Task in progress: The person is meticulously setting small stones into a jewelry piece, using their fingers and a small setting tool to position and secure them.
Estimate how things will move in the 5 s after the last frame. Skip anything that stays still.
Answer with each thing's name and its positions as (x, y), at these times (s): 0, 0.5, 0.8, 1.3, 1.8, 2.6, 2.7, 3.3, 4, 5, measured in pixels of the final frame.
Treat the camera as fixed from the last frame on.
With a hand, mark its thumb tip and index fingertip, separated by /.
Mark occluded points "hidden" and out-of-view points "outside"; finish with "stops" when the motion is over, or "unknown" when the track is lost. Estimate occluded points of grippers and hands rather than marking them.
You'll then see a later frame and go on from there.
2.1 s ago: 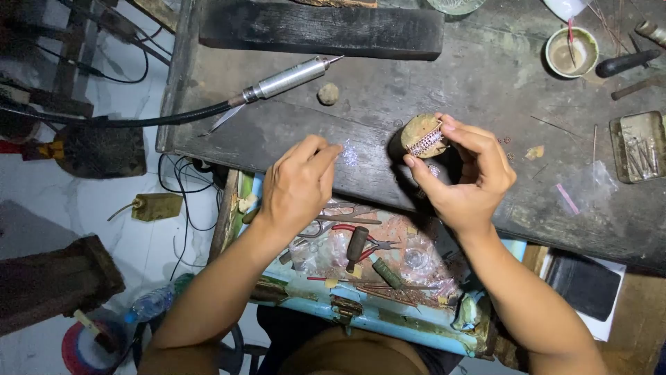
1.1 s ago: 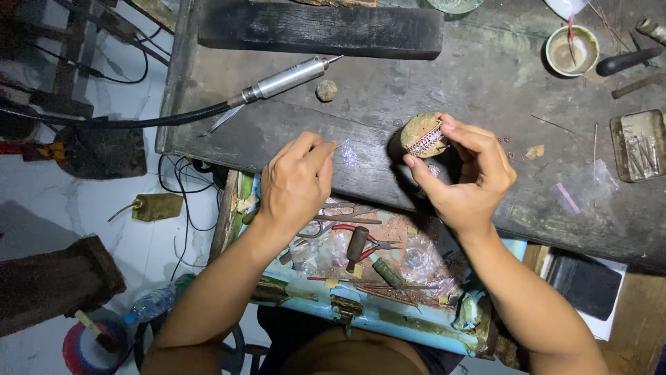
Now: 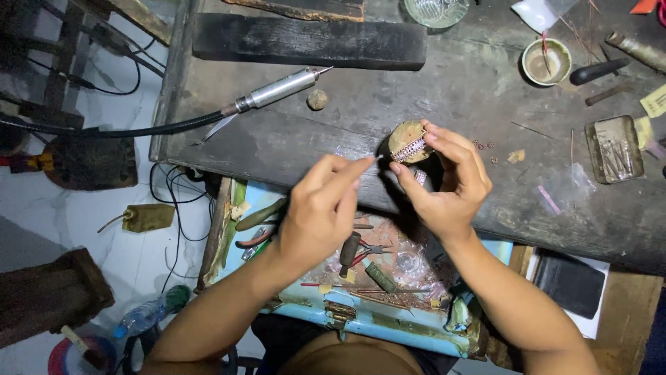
left hand: (350, 180)/(372, 164) (369, 179)/(394, 161) (371, 179)/(397, 161) (369, 177)/(396, 159) (368, 178)/(397, 162) (369, 179)/(394, 161) (368, 179)/(394, 161) (371, 177)/(399, 159) (373, 179)/(395, 159) (379, 180)/(396, 152)

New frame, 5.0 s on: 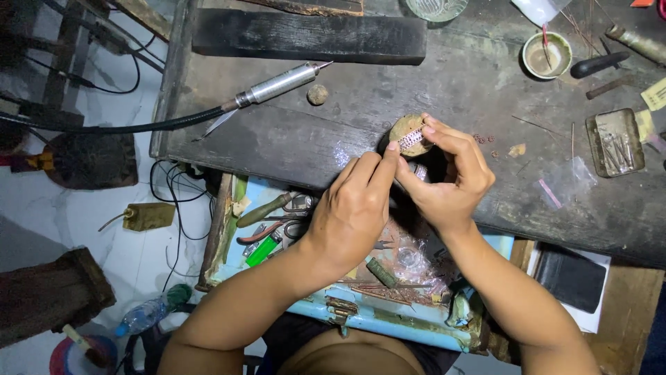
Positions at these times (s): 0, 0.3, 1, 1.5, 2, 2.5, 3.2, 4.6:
left hand: (379, 175)/(396, 147) (375, 172)/(396, 149) (331, 145)/(362, 127) (371, 170)/(395, 149) (374, 157)/(394, 143) (303, 115)/(317, 97) (316, 163)/(331, 154) (311, 158)/(326, 149)

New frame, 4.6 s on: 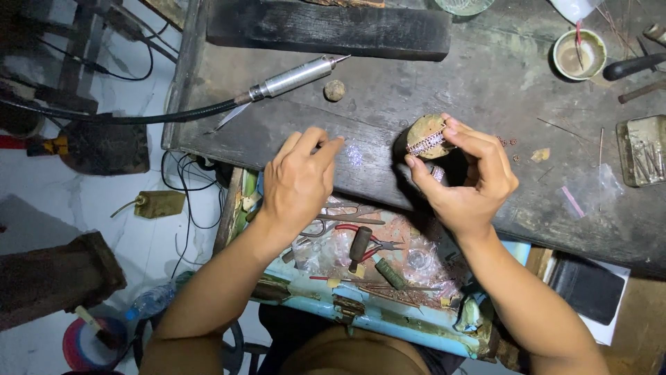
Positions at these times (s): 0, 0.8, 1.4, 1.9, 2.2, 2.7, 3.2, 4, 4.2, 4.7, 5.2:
left hand: (325, 153)/(340, 144) (324, 152)/(340, 140) (327, 152)/(340, 141) (371, 176)/(403, 154) (384, 172)/(414, 154) (388, 173)/(417, 153) (388, 173)/(416, 153) (386, 173)/(417, 153) (385, 172)/(416, 153) (388, 173)/(418, 151) (389, 176)/(418, 150)

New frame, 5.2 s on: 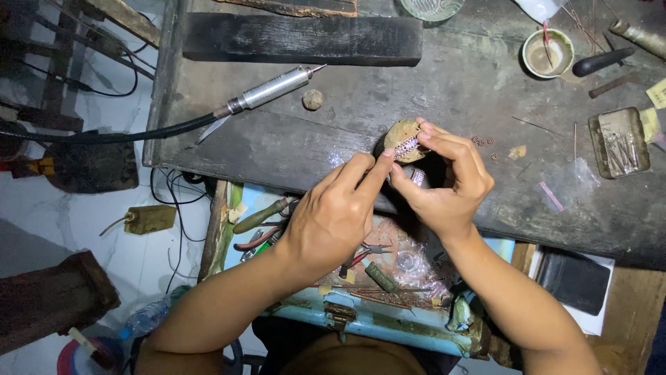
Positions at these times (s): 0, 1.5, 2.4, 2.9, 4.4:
left hand: (367, 183)/(393, 156) (287, 138)/(304, 121) (368, 181)/(395, 158) (373, 182)/(397, 161) (292, 143)/(309, 121)
right hand: (388, 158)/(421, 140) (391, 177)/(415, 150) (391, 160)/(421, 137) stops

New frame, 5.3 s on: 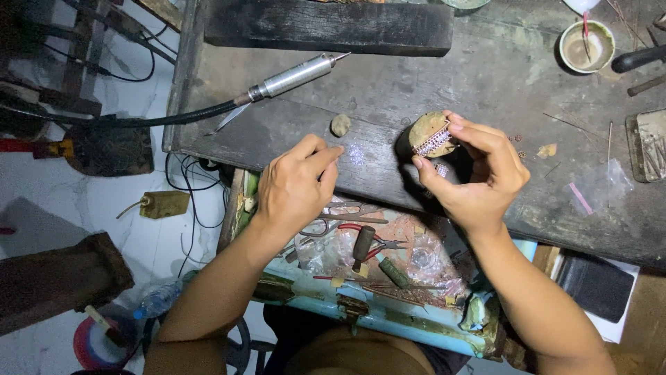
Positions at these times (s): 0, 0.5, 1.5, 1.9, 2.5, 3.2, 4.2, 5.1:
left hand: (329, 161)/(340, 156) (328, 158)/(339, 154) (321, 159)/(337, 153) (323, 158)/(337, 153) (325, 158)/(337, 153) (377, 173)/(408, 152) (392, 174)/(423, 152) (391, 173)/(421, 155)

